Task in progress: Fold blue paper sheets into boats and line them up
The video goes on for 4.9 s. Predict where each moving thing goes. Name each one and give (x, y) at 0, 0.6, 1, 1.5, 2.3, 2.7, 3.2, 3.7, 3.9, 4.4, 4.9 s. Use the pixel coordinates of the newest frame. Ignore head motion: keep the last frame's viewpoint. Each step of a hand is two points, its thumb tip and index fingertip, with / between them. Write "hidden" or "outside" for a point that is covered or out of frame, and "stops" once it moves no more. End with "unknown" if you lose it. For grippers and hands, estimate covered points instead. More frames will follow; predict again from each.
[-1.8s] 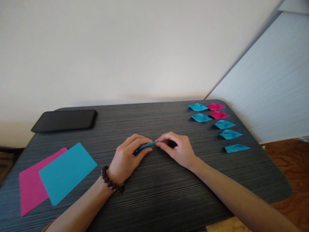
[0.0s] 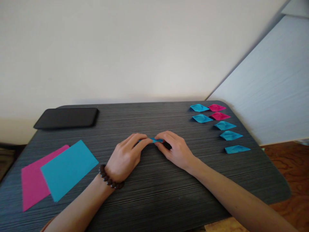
folded blue paper: (154, 139) (147, 142) (147, 142) (154, 140) (154, 141) (153, 141) (154, 141) (146, 147) (145, 148) (145, 142) (145, 145)
left hand: (143, 145)/(153, 141) (150, 145)/(150, 137) (149, 146)/(152, 139) (147, 147)/(154, 143) (149, 148)/(153, 144) (149, 148)/(155, 144) (148, 147)/(153, 144) (150, 149)/(153, 148) (150, 149)/(154, 148) (146, 149)/(148, 136) (147, 152)/(151, 144)
right hand: (158, 144)/(155, 141) (163, 140)/(160, 137) (161, 142)/(157, 136) (161, 142)/(158, 142) (159, 146)/(155, 146) (159, 145)/(156, 145) (157, 145)/(158, 138) (156, 149)/(155, 147) (157, 150)/(154, 148) (161, 142)/(160, 140) (160, 146)/(161, 137)

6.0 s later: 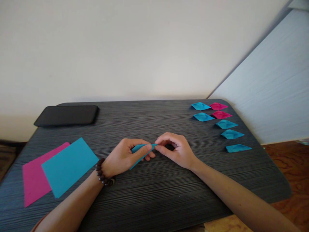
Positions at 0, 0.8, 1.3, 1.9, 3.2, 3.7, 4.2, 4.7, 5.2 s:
folded blue paper: (140, 149) (138, 155) (140, 149) (140, 149) (148, 138) (150, 142) (153, 144) (157, 144) (157, 144)
left hand: (152, 148)/(155, 155) (153, 149)/(153, 157) (152, 150)/(153, 154) (150, 149)/(152, 152) (151, 145)/(149, 143) (152, 147)/(150, 147) (150, 147)/(143, 142) (149, 147)/(143, 147) (148, 146)/(147, 142)
right hand: (157, 149)/(156, 145) (156, 156)/(153, 154) (158, 150)/(157, 151) (159, 151)/(157, 153) (165, 137)/(165, 140) (160, 145)/(161, 142) (160, 149)/(157, 148) stops

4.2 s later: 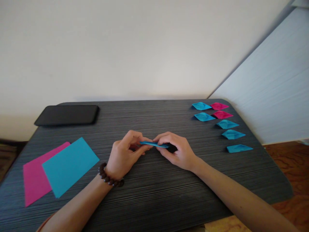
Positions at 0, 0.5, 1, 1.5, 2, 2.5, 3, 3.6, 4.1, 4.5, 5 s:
folded blue paper: (154, 144) (157, 144) (158, 144) (159, 145) (162, 144) (164, 143) (164, 142) (163, 144) (164, 144) (163, 143) (161, 142)
left hand: (150, 147)/(143, 142) (150, 147)/(144, 147) (149, 146)/(147, 142) (146, 145)/(148, 144) (147, 143)/(144, 139) (146, 144)/(148, 141) (145, 138)/(149, 140) (148, 144)/(152, 151) (148, 146)/(148, 150) (145, 141)/(149, 146) (148, 143)/(149, 148)
right hand: (160, 149)/(158, 148) (159, 150)/(158, 145) (161, 149)/(159, 147) (160, 149)/(157, 147) (159, 148)/(157, 144) (159, 147)/(158, 143) (160, 145)/(159, 142) (160, 148)/(158, 145) (159, 148)/(158, 145) (159, 145)/(159, 143) (159, 145)/(158, 139)

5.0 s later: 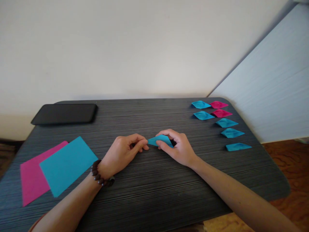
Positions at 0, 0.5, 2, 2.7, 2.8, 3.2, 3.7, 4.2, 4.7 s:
folded blue paper: (160, 140) (158, 137) (151, 141) (151, 141) (152, 141) (150, 139) (149, 139) (152, 149) (151, 148)
left hand: (147, 142)/(148, 147) (145, 137)/(145, 143) (147, 136)/(148, 133) (150, 142)/(149, 135) (150, 142)/(150, 135) (151, 144)/(147, 140) (147, 144)/(141, 151) (146, 149)/(140, 158) (146, 146)/(146, 142)
right hand: (158, 143)/(157, 138) (162, 137)/(158, 131) (155, 150)/(154, 136) (157, 145)/(156, 145) (157, 145)/(157, 148) (156, 146)/(160, 152) stops

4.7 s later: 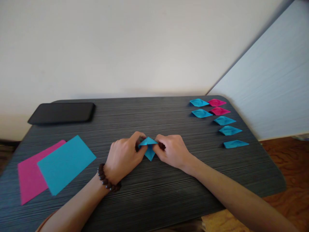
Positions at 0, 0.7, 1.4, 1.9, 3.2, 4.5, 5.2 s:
folded blue paper: (149, 146) (147, 142) (147, 147) (149, 142) (150, 141) (152, 146) (155, 149)
left hand: (144, 144)/(144, 140) (149, 142)/(151, 135) (147, 145)/(151, 139) (144, 139)/(151, 134) (149, 144)/(152, 135) (153, 153)/(153, 157) (153, 155)/(154, 159)
right hand: (155, 144)/(158, 148) (154, 144)/(150, 134) (155, 148)/(145, 141) (160, 143)/(149, 138) (155, 141)/(161, 146) (152, 153)/(155, 147) (150, 152)/(149, 148)

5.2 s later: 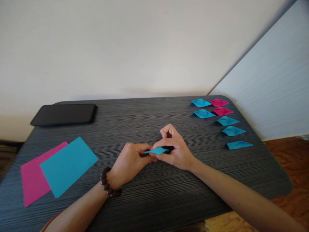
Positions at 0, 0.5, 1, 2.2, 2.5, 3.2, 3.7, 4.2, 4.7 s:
folded blue paper: (157, 151) (156, 148) (156, 147) (155, 147) (151, 146) (150, 145) (154, 146) (153, 141) (152, 144)
left hand: (155, 157)/(156, 160) (157, 155)/(158, 157) (157, 153)/(158, 155) (156, 154)/(156, 157) (156, 150)/(157, 150) (157, 148)/(158, 147) (157, 148)/(158, 151) (153, 141)/(155, 147) (152, 140)/(154, 142)
right hand: (153, 154)/(151, 150) (152, 153)/(152, 147) (155, 150)/(154, 142) (154, 152)/(152, 146) (157, 148)/(154, 146) (156, 146)/(155, 143) (157, 144)/(162, 138) (159, 139)/(159, 135) (157, 140)/(157, 140)

